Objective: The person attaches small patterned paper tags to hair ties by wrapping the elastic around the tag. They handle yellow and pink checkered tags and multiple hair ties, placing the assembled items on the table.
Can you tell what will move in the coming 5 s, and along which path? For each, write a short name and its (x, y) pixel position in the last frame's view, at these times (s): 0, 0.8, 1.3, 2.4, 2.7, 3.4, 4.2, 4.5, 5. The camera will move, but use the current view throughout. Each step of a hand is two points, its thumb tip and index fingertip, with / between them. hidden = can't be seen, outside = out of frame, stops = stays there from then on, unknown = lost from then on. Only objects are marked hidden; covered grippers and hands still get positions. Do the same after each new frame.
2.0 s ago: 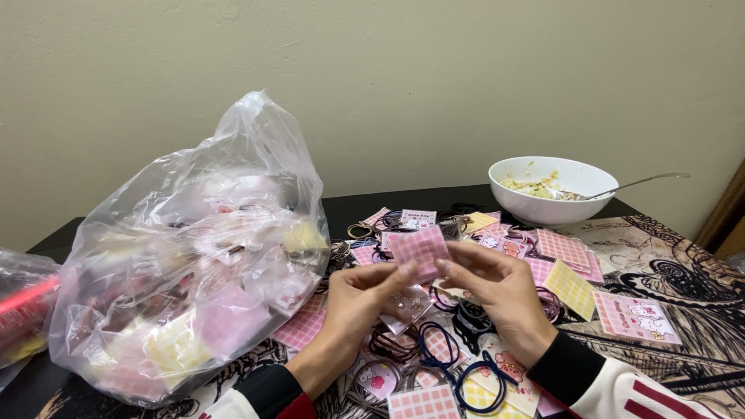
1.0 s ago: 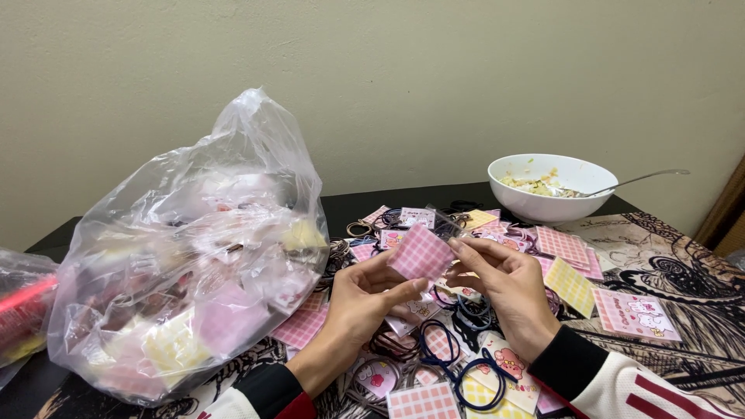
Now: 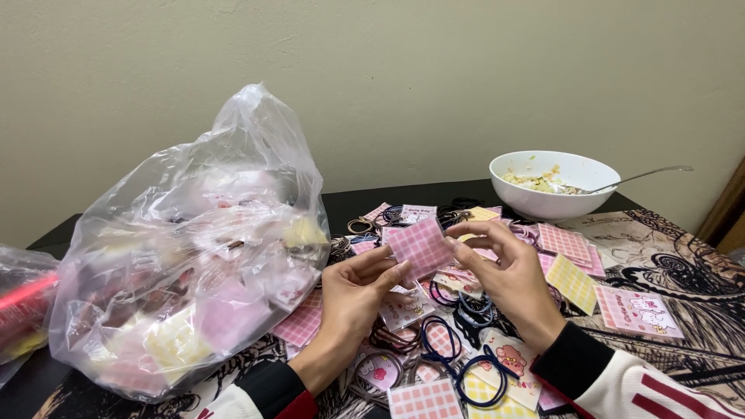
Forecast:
pink checkered packet: (419, 248) (420, 250) (416, 259) (414, 275) (414, 277) (415, 277) (414, 269) (419, 267) (434, 257)
left hand: (409, 268)/(395, 245) (416, 275)/(397, 229) (415, 262)/(422, 258) (415, 263)/(426, 269) (418, 260)/(427, 263) (417, 262)/(427, 260) (412, 261)/(418, 254) (412, 263)/(422, 253) (402, 257)/(409, 241)
right hand: (453, 248)/(448, 231) (443, 265)/(448, 227) (437, 270)/(439, 225) (428, 282)/(423, 252) (437, 274)/(432, 254) (431, 281)/(431, 251) (468, 228)/(454, 250) (463, 234)/(451, 244) (468, 239)/(457, 235)

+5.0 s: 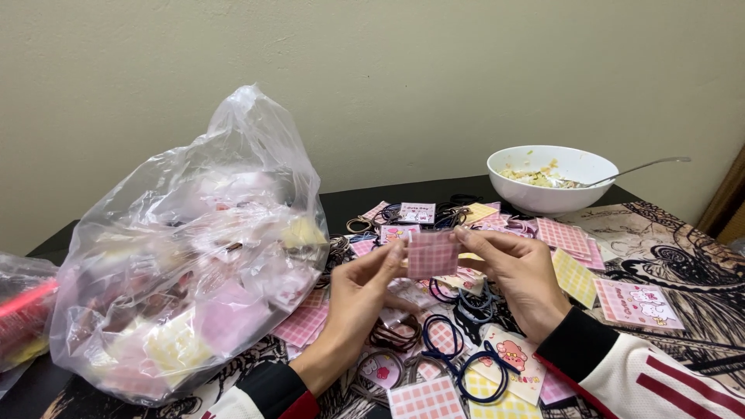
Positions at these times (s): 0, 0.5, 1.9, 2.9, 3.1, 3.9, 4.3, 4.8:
pink checkered packet: (432, 255) (431, 261) (425, 269) (424, 270) (425, 270) (420, 267) (420, 270) (413, 278)
left hand: (399, 255)/(406, 239) (397, 248)/(404, 250) (401, 251)/(399, 249) (401, 251)/(397, 248) (400, 251)/(397, 248) (396, 254)/(390, 250) (396, 254)/(388, 246) (411, 261)/(411, 261)
right hand: (465, 236)/(454, 232) (460, 244)/(449, 237) (451, 251)/(444, 242) (449, 252)/(444, 246) (448, 252)/(445, 245) (446, 255)/(438, 249) (446, 255)/(438, 249) (440, 261)/(430, 255)

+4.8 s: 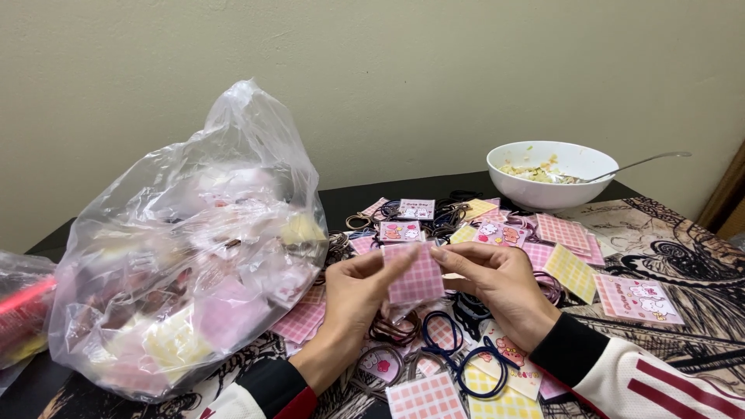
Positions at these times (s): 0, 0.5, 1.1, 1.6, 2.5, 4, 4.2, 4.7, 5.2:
pink checkered packet: (412, 274) (411, 273) (509, 247) hidden hidden hidden hidden hidden hidden
salmon checkered packet: (400, 301) (400, 301) (400, 301) hidden hidden (395, 262) (395, 265) (378, 250) (388, 228)
light blue hair tie: hidden hidden hidden hidden (478, 301) (480, 250) (481, 256) (475, 256) (473, 249)
left hand: (409, 257)/(410, 257) (397, 249)/(405, 245) (519, 299)/(541, 308) (479, 294)/(504, 308) (417, 300)/(419, 289) (410, 276)/(384, 229) (405, 270)/(398, 251) (381, 260)/(376, 241) (382, 237)/(390, 209)
right hand: (439, 257)/(429, 251) (437, 255)/(430, 251) (539, 248)/(530, 226) (372, 203)/(365, 196) (491, 304)/(485, 299) (482, 276)/(465, 248) (484, 273)/(469, 272) (480, 283)/(473, 269) (484, 275)/(478, 263)

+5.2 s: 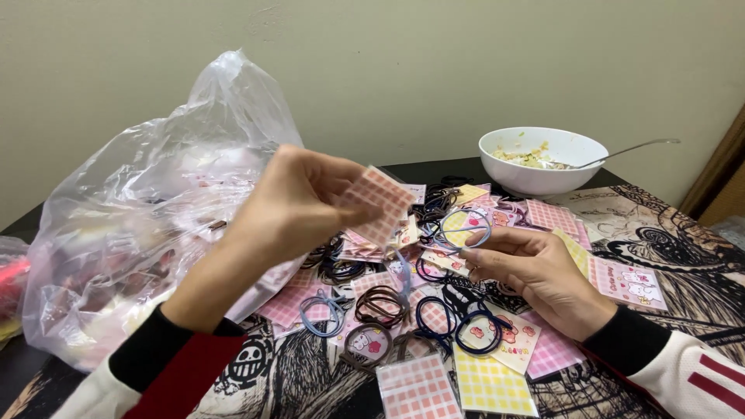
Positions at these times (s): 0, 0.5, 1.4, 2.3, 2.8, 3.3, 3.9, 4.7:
salmon checkered packet: (376, 206) (392, 221) (389, 218) (401, 250) (408, 279) (411, 270) (415, 268) (409, 266)
light blue hair tie: (462, 230) (453, 259) (480, 225) (422, 250) (417, 234) (443, 240) (442, 244) (431, 241)
left hand: (370, 216)/(378, 188) (396, 231)/(404, 209) (402, 242)/(393, 209) (418, 267)/(405, 230) (419, 263)/(419, 247) (424, 260)/(421, 242) (424, 268)/(416, 237) (416, 261)/(411, 241)
right hand: (473, 257)/(466, 245) (457, 279)/(453, 282) (480, 246)/(471, 225) (416, 267)/(417, 244) (413, 260)/(417, 242) (425, 253)/(432, 234) (432, 253)/(428, 236) (424, 257)/(418, 237)

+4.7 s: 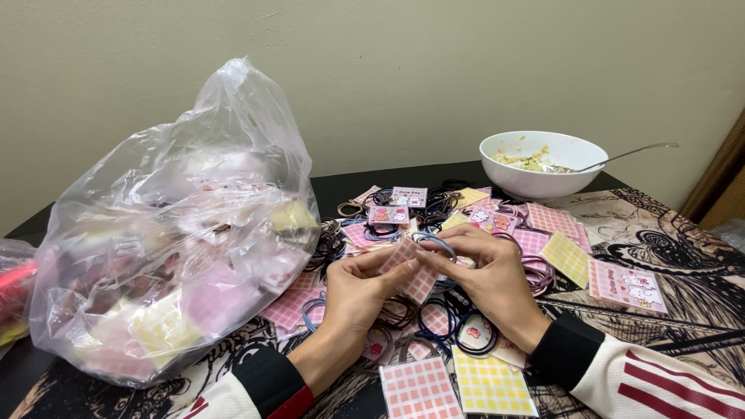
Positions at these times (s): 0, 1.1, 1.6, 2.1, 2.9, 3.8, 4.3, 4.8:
left hand: (418, 263)/(413, 244) (419, 268)/(417, 244) (417, 267)/(417, 242) (425, 277)/(420, 246) (425, 276)/(422, 243) (428, 275)/(433, 247) (426, 280)/(435, 247) (431, 275)/(434, 244)
right hand: (426, 260)/(420, 240) (427, 276)/(425, 242) (424, 277)/(420, 249) (430, 279)/(424, 244) (428, 282)/(421, 248) (427, 286)/(422, 254) (426, 287)/(415, 260) (431, 276)/(425, 256)

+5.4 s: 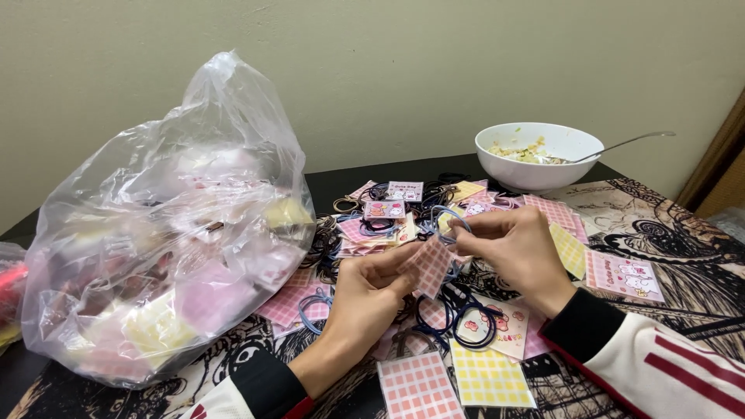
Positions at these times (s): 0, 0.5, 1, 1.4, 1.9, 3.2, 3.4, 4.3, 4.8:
salmon checkered packet: (428, 267) (380, 242) (372, 246) (387, 253) (395, 252) (404, 254) (400, 252) (391, 243) (410, 239)
light blue hair tie: (448, 225) (438, 243) (437, 259) (444, 241) (444, 242) (444, 241) (443, 240) (436, 246) (449, 245)
left hand: (423, 274)/(425, 238) (401, 245)/(410, 247) (401, 249)/(401, 255) (422, 266)/(417, 263) (416, 250)/(426, 268) (423, 252)/(428, 273) (425, 257)/(428, 269) (419, 241)/(420, 260) (411, 238)/(411, 238)
right hand: (447, 230)/(445, 225) (449, 232)/(427, 242) (432, 285)/(422, 273) (430, 255)/(427, 248) (433, 252)/(428, 244) (432, 251)/(427, 248) (432, 251)/(423, 246) (413, 256)/(412, 247) (425, 248)/(427, 237)

